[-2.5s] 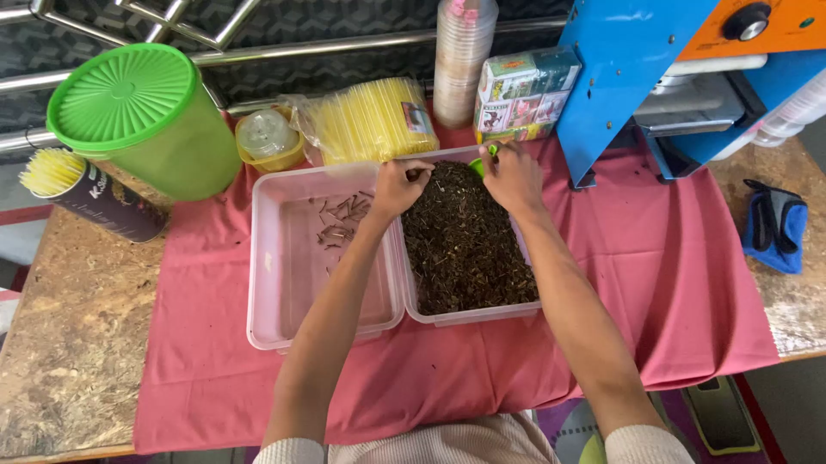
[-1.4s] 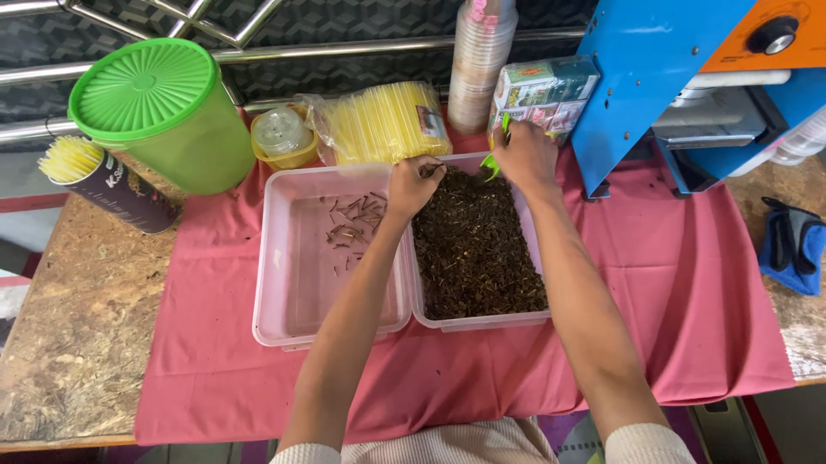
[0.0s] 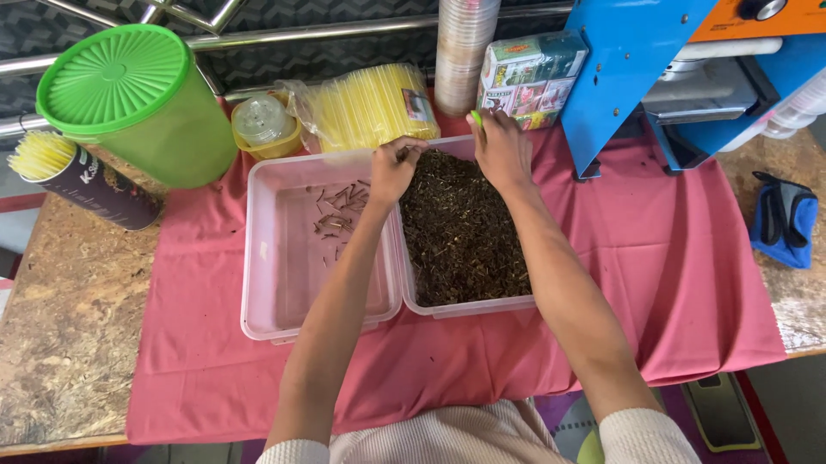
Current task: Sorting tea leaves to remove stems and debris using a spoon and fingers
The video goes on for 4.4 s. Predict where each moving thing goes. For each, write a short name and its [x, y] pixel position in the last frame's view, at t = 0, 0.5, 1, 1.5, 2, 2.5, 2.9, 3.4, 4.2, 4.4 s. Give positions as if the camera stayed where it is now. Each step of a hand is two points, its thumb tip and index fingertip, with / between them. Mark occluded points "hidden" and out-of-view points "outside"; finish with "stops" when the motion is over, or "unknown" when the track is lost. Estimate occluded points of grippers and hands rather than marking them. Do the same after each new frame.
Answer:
green plastic spoon: [476, 119] [473, 132] [473, 145] [472, 145] [470, 147] [479, 132] [472, 141] stops
left hand: [417, 150]/[431, 146] [420, 152]/[431, 149] [431, 167]/[440, 159] [436, 173]/[441, 164] [436, 169]/[439, 162] [434, 165]/[437, 161] stops
right hand: [467, 121]/[477, 118] [462, 134]/[471, 152] [472, 123]/[463, 149] [468, 124]/[462, 147] [469, 126]/[462, 150] [473, 120]/[477, 137] [470, 148]/[475, 153] [465, 122]/[460, 141] [472, 143]/[472, 136] [463, 140]/[468, 141]

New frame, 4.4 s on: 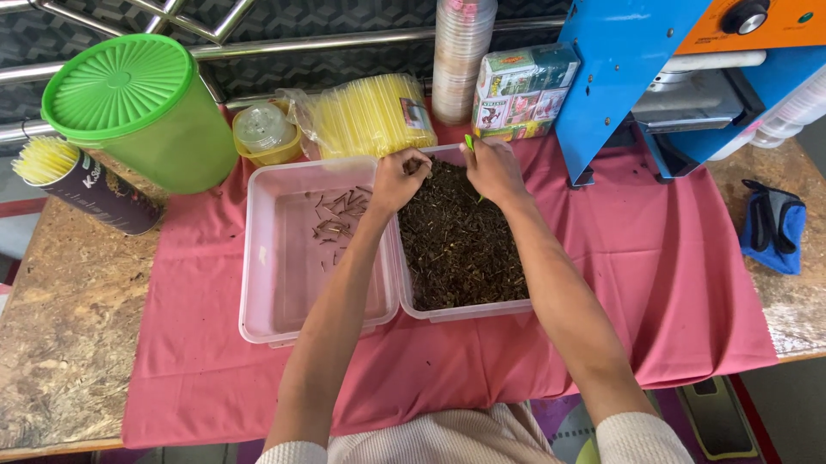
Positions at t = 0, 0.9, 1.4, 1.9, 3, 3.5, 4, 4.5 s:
green plastic spoon: [471, 148] [467, 159] stops
left hand: [428, 168]/[434, 165] [436, 171]/[444, 161] [443, 174]/[451, 163] [441, 174]/[444, 167] [438, 168]/[439, 163] [440, 169]/[444, 159] [442, 167]/[441, 166] [444, 165]/[437, 169]
right hand: [461, 148]/[465, 149] [463, 130]/[455, 133] [460, 131]/[449, 124] [459, 131]/[448, 127] [467, 129]/[454, 125] stops

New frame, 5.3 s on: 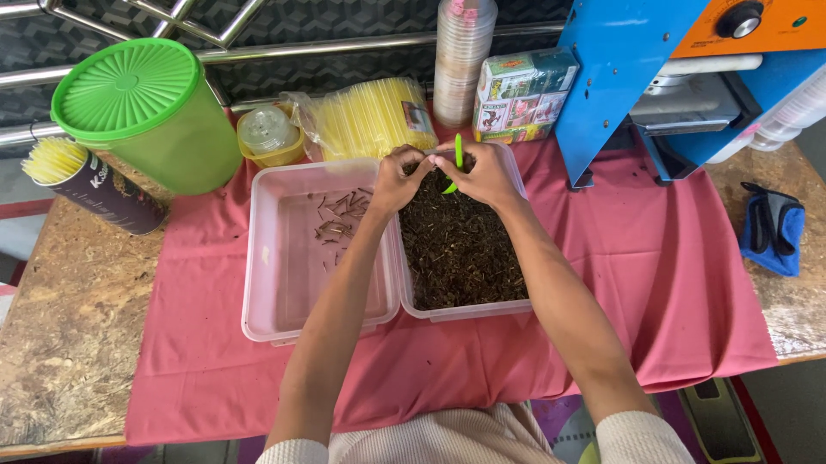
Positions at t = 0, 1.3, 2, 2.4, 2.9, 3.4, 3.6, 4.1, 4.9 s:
green plastic spoon: [458, 162] [460, 162] [459, 163] [459, 165] [460, 166] [461, 166] [462, 166] [461, 165] [481, 136]
right hand: [437, 156]/[434, 146] [445, 158]/[440, 148] [445, 158]/[440, 150] [445, 160]/[438, 153] [443, 158]/[436, 146] [441, 161]/[434, 151] [440, 162]/[437, 154] [444, 161]/[439, 160] [480, 146]/[477, 135]

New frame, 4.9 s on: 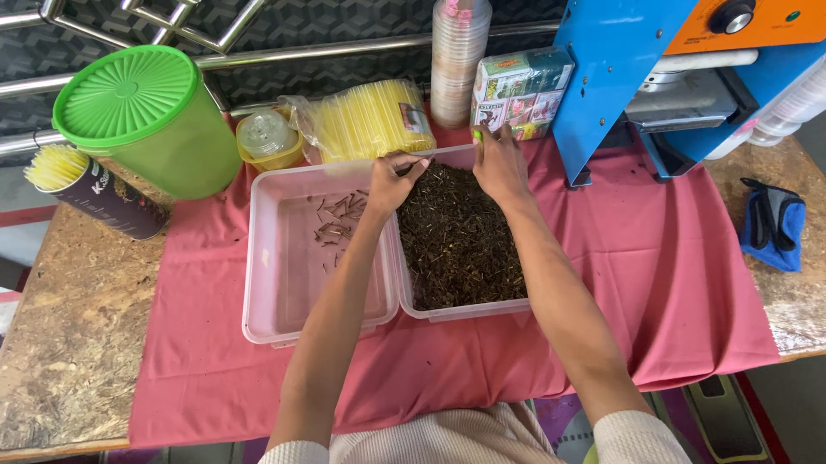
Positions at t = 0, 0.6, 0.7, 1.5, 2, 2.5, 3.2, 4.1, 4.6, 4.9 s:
green plastic spoon: [478, 137] [475, 154] [473, 155] [466, 148] [465, 148] [465, 153] [467, 148] [459, 148] [461, 151] [477, 140]
small bunch of brown tea stems: [423, 161] [425, 162] [425, 162] [420, 160] [405, 158] [363, 207] hidden hidden hidden hidden
left hand: [428, 164]/[430, 161] [430, 163]/[430, 159] [429, 165]/[431, 160] [426, 161]/[427, 156] [415, 161]/[414, 155] [364, 201]/[362, 201] [423, 182]/[424, 174] [422, 172]/[433, 164] [410, 168]/[422, 167] [411, 170]/[423, 171]
right hand: [476, 146]/[473, 135] [467, 157]/[463, 146] [467, 154]/[463, 144] [460, 144]/[454, 138] [458, 145]/[453, 136] [458, 147]/[452, 138] [462, 145]/[454, 132] [455, 141]/[446, 129] [465, 126]/[459, 116] [475, 148]/[475, 141]

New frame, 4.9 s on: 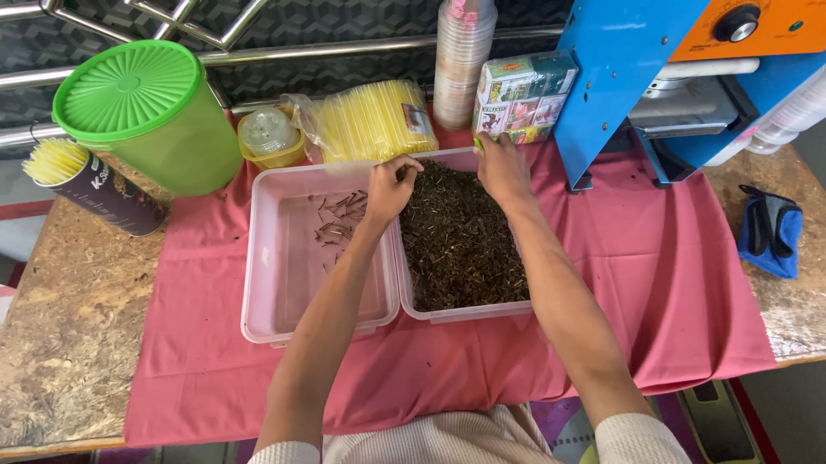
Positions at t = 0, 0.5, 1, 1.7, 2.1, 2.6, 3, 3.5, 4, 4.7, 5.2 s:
green plastic spoon: [479, 143] [473, 173] [466, 169] [463, 165] [462, 165] [462, 165] [462, 165] [464, 162] [468, 162] [468, 162] [460, 163]
left hand: [413, 171]/[425, 172] [427, 183]/[433, 179] [418, 178]/[430, 172] [434, 187]/[432, 175] [435, 183]/[429, 175] [435, 186]/[431, 177] [423, 185]/[426, 180] [424, 179]/[426, 174] [416, 176]/[424, 168] [428, 185]/[429, 178] [434, 169]/[428, 174]
right hand: [477, 150]/[477, 144] [468, 157]/[469, 159] [461, 150]/[456, 146] [467, 145]/[457, 143] [464, 146]/[457, 142] [463, 148]/[455, 143] [463, 147]/[454, 143] [467, 146]/[458, 142] stops

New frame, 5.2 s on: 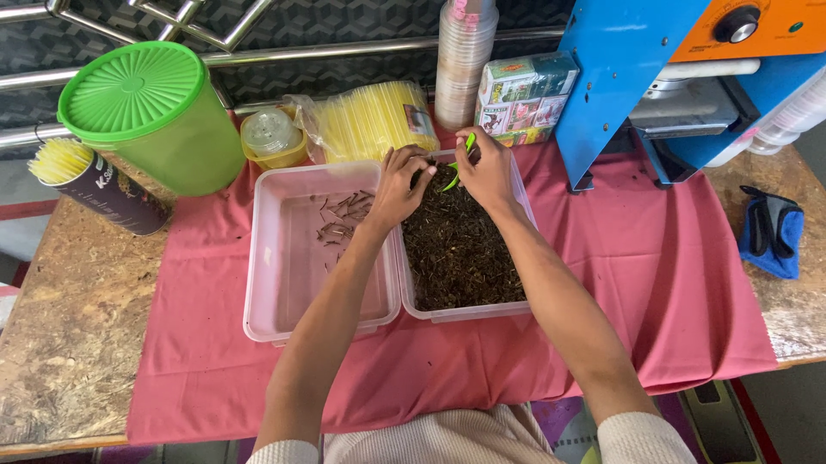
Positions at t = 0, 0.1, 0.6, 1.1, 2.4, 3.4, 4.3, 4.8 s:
green plastic spoon: [461, 162] [459, 163] [470, 150] [470, 200] [465, 151] [429, 155] [420, 189] [453, 174]
left hand: [435, 168]/[429, 173] [438, 173]/[432, 176] [430, 173]/[431, 171] [429, 175]/[429, 172] [408, 157]/[415, 162] [377, 158]/[384, 160] [383, 158]/[390, 161] [388, 160]/[393, 163]
right hand: [463, 141]/[459, 136] [461, 143]/[457, 139] [463, 132]/[459, 127] [456, 184]/[457, 193] [467, 127]/[463, 122] [436, 155]/[430, 136] [418, 179]/[416, 173] [450, 168]/[445, 159]

